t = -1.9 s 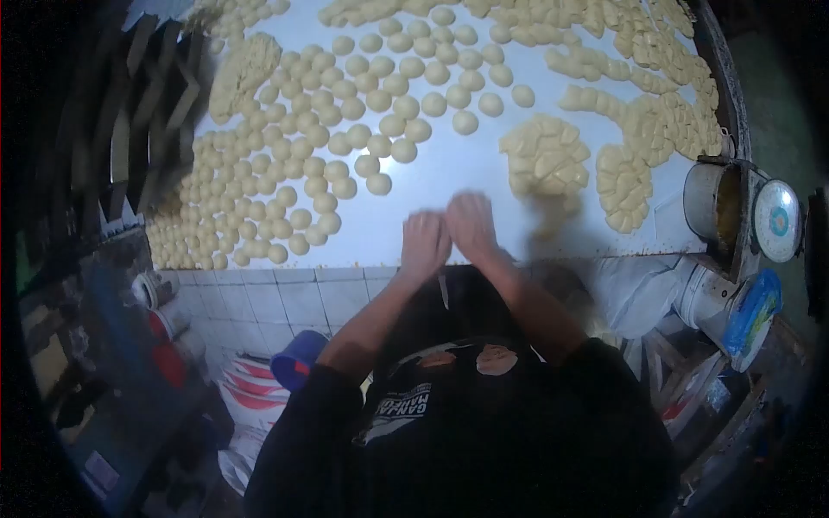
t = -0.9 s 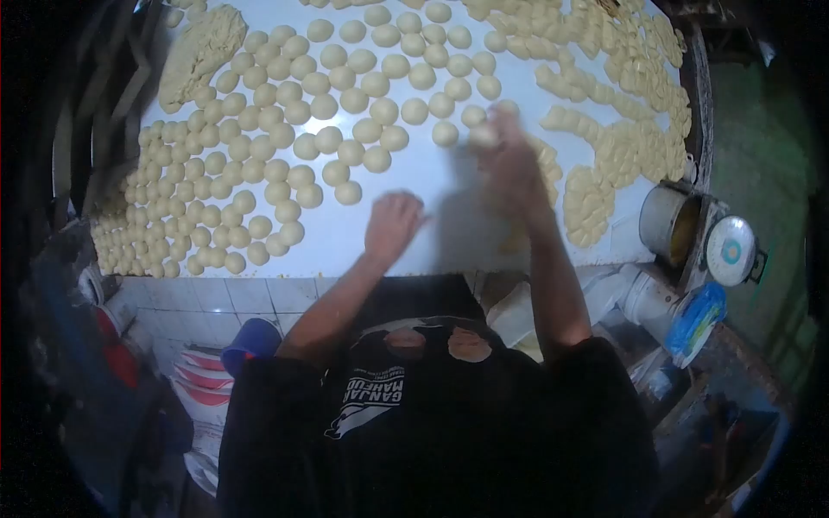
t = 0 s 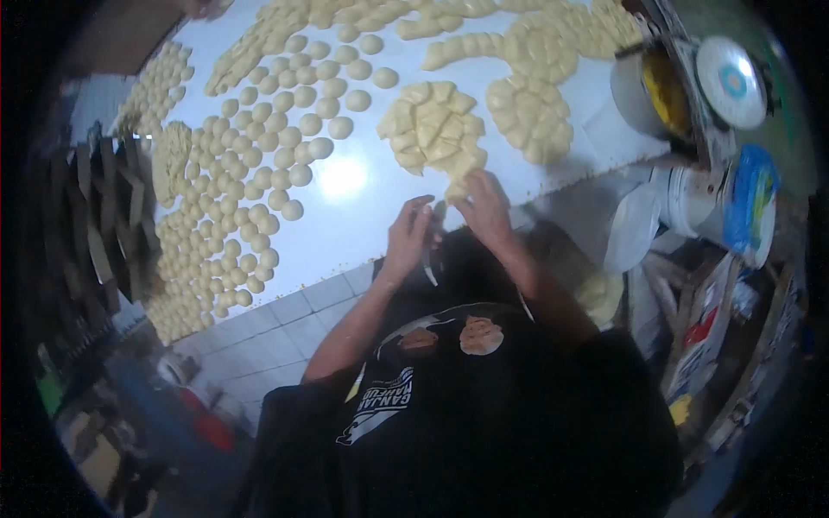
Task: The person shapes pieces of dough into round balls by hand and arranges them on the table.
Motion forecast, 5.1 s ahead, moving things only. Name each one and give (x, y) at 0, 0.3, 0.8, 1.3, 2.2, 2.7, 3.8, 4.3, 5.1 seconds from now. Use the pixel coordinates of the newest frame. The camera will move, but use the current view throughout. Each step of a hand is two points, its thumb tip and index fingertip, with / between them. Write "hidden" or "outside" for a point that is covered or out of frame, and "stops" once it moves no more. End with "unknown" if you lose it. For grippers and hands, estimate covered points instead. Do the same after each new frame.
pale dough ball: hidden (384, 276) (326, 221) (341, 239) (318, 227) (321, 263) (318, 254) (332, 236) (264, 294)
pale dough ball: (459, 190) (459, 196) (400, 206) (390, 211) (374, 176) (203, 137) (395, 204) (375, 196) (247, 224)
left hand: (425, 207)/(428, 198) (393, 275)/(396, 268) (350, 220)/(347, 193) (357, 234)/(351, 232) (333, 216)/(323, 217) (331, 263)/(327, 253) (337, 249)/(328, 245) (345, 228)/(337, 227) (275, 289)/(258, 285)
right hand: (457, 199)/(466, 187) (459, 211)/(462, 197) (386, 212)/(391, 202) (361, 221)/(369, 208) (348, 205)/(349, 193) (169, 167)/(173, 154) (377, 226)/(377, 219) (348, 218)/(348, 209) (226, 257)/(206, 242)

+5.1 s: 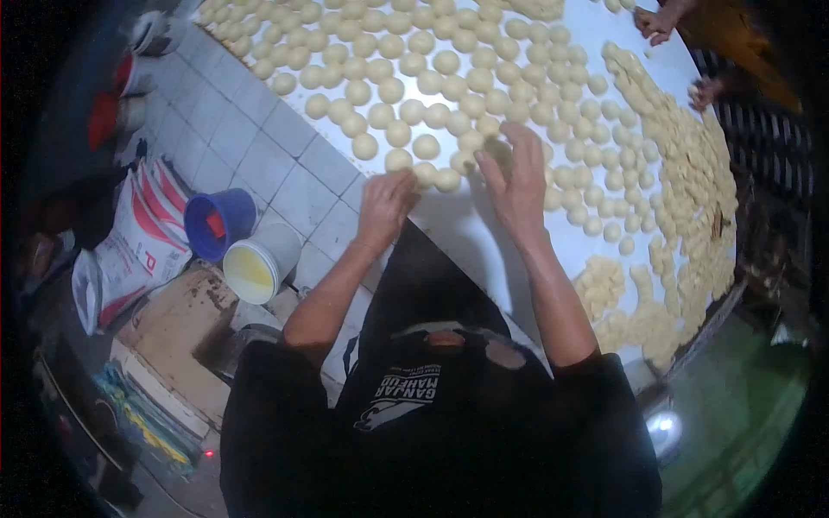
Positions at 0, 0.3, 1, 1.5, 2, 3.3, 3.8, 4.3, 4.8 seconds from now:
pale dough ball: (499, 153) (553, 202) (553, 202) (553, 202) (553, 202) (553, 202) hidden hidden hidden
pale dough ball: hidden hidden (547, 297) (479, 265) (498, 235) (485, 244) hidden hidden hidden
pale dough ball: hidden hidden (533, 319) (533, 272) (527, 246) (532, 265) (520, 207) (516, 201) (516, 201)
left hand: (410, 199)/(412, 179) (463, 231)/(465, 207) (547, 298)/(553, 287) (478, 267)/(482, 248) (510, 251)/(509, 241) (503, 251)/(499, 244) (482, 277)/(490, 262) (409, 284)/(410, 276) (437, 299)/(439, 292)
right hand: (483, 163)/(507, 134) (509, 301)/(513, 294) (535, 339)/(534, 335) (530, 280)/(542, 275) (514, 237)/(527, 239) (518, 267)/(531, 263) (482, 228)/(502, 210) (490, 264)/(502, 260) (499, 258)/(508, 254)

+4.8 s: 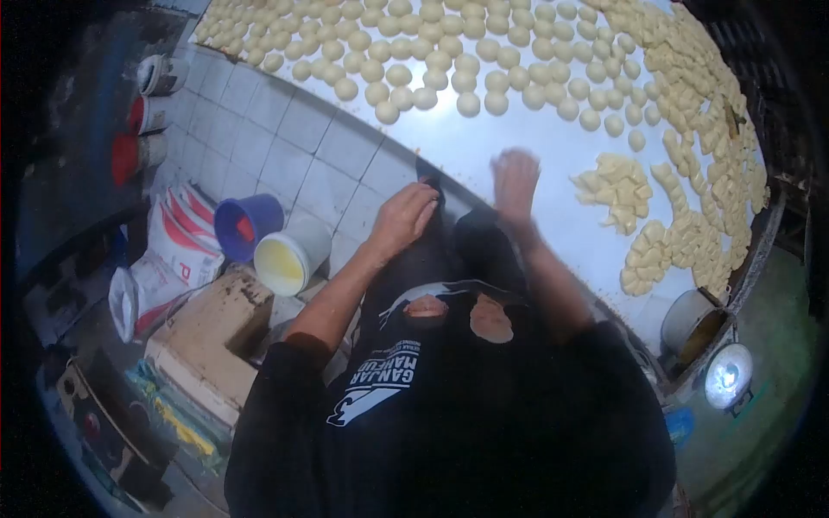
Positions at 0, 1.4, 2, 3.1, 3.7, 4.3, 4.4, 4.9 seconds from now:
pale dough ball: hidden hidden (509, 189) (531, 194) (516, 150) outside outside (499, 192)
pale dough ball: hidden hidden (589, 246) (589, 249) (612, 238) (603, 258) (602, 256) (588, 236)
left hand: (433, 206)/(433, 197) (594, 285)/(584, 280) (517, 200)/(521, 177) (544, 209)/(543, 200) (535, 163)/(531, 148) outside outside (511, 217)/(516, 205)
right hand: (495, 163)/(503, 155) (587, 303)/(589, 298) (584, 250)/(589, 251) (570, 234)/(582, 239) (604, 220)/(617, 225) (607, 238)/(610, 244) (610, 236)/(609, 243) (576, 224)/(584, 234)

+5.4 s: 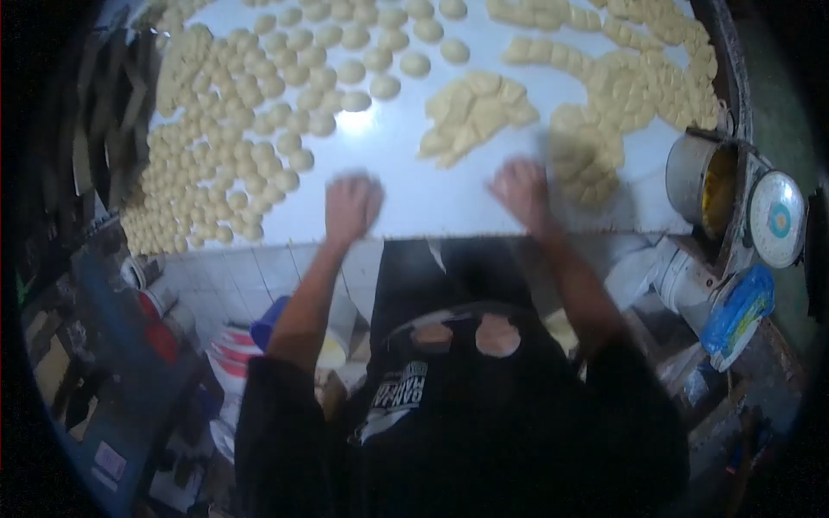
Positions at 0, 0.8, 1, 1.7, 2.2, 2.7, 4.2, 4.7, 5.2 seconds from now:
pale dough ball: (354, 194) (348, 155) (358, 186) hidden hidden hidden hidden hidden hidden
pale dough ball: (519, 179) (500, 110) (463, 23) hidden hidden hidden hidden hidden hidden
pale dough ball: hidden hidden hidden hidden (497, 245) (361, 213) (381, 174) (357, 204) (378, 185)
pale dough ball: hidden hidden hidden hidden (502, 187) (526, 214) (488, 173) (517, 190) (500, 173)
left hand: (379, 193)/(371, 186) (384, 159)/(371, 147) (371, 194)/(367, 178) (472, 145)/(464, 105) (498, 222)/(496, 203) (377, 222)/(369, 191) (407, 186)/(397, 179) (382, 206)/(375, 196) (398, 179)/(387, 179)
right hand: (489, 185)/(499, 179) (487, 122)/(498, 91) (454, 32)/(470, 7) (498, 135)/(494, 127) (510, 274)/(515, 263) (510, 212)/(510, 199) (456, 165)/(474, 167) (486, 193)/(501, 193) (474, 182)/(488, 179)

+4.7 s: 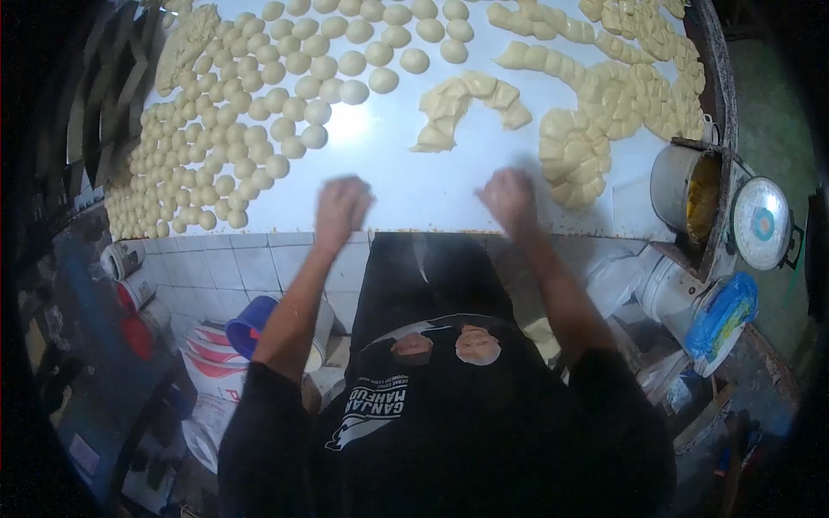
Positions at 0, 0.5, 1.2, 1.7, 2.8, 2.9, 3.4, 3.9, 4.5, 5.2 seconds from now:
pale dough ball: (346, 196) (369, 176) (305, 207) (251, 214) (265, 212) stops
pale dough ball: (506, 189) (492, 169) (334, 182) hidden hidden hidden hidden hidden hidden hidden
pale dough ball: hidden hidden hidden hidden (365, 203) (362, 196) (355, 191) (309, 202) (346, 158) (344, 169)
pale dough ball: hidden hidden hidden hidden (419, 119) (419, 119) (409, 206) (517, 199) (444, 136) (423, 135)
left hand: (372, 198)/(365, 187) (390, 170)/(379, 169) (291, 220)/(278, 209) (275, 224)/(256, 205) (360, 201)/(361, 168) (348, 194)/(345, 152) (436, 117)/(443, 82) (331, 210)/(329, 195) (380, 163)/(370, 154) (371, 158)/(361, 159)
right hand: (475, 192)/(491, 191) (465, 177)/(479, 175) (327, 196)/(326, 155) (383, 220)/(383, 204) (439, 147)/(454, 134) (415, 146)/(441, 115) (407, 207)/(413, 199) (490, 204)/(491, 196) (411, 163)/(423, 153) (399, 162)/(412, 154)

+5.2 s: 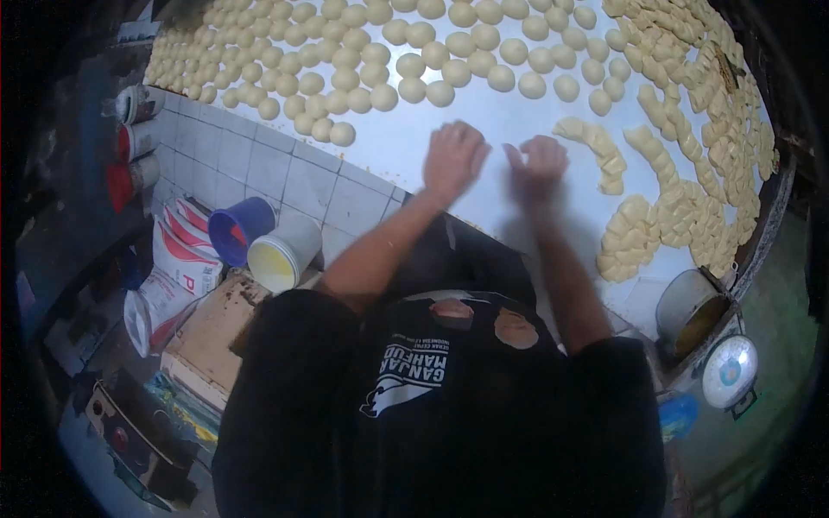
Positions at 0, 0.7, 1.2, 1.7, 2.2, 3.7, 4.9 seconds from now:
pale dough ball: (457, 142) (465, 160) (417, 149) (431, 174) (390, 126) stops
pale dough ball: (540, 155) (530, 167) (556, 174) (523, 196) (511, 194) (455, 152) hidden
left hand: (487, 147)/(477, 143) (491, 168)/(482, 158) (444, 164)/(438, 152) (454, 180)/(450, 171) (418, 199)/(388, 161) (353, 246)/(336, 226) (370, 147)/(363, 112)
right hand: (502, 163)/(519, 164) (496, 164)/(511, 162) (526, 174)/(537, 173) (497, 192)/(501, 181) (528, 178)/(517, 157) (434, 169)/(442, 153) (534, 193)/(554, 174)

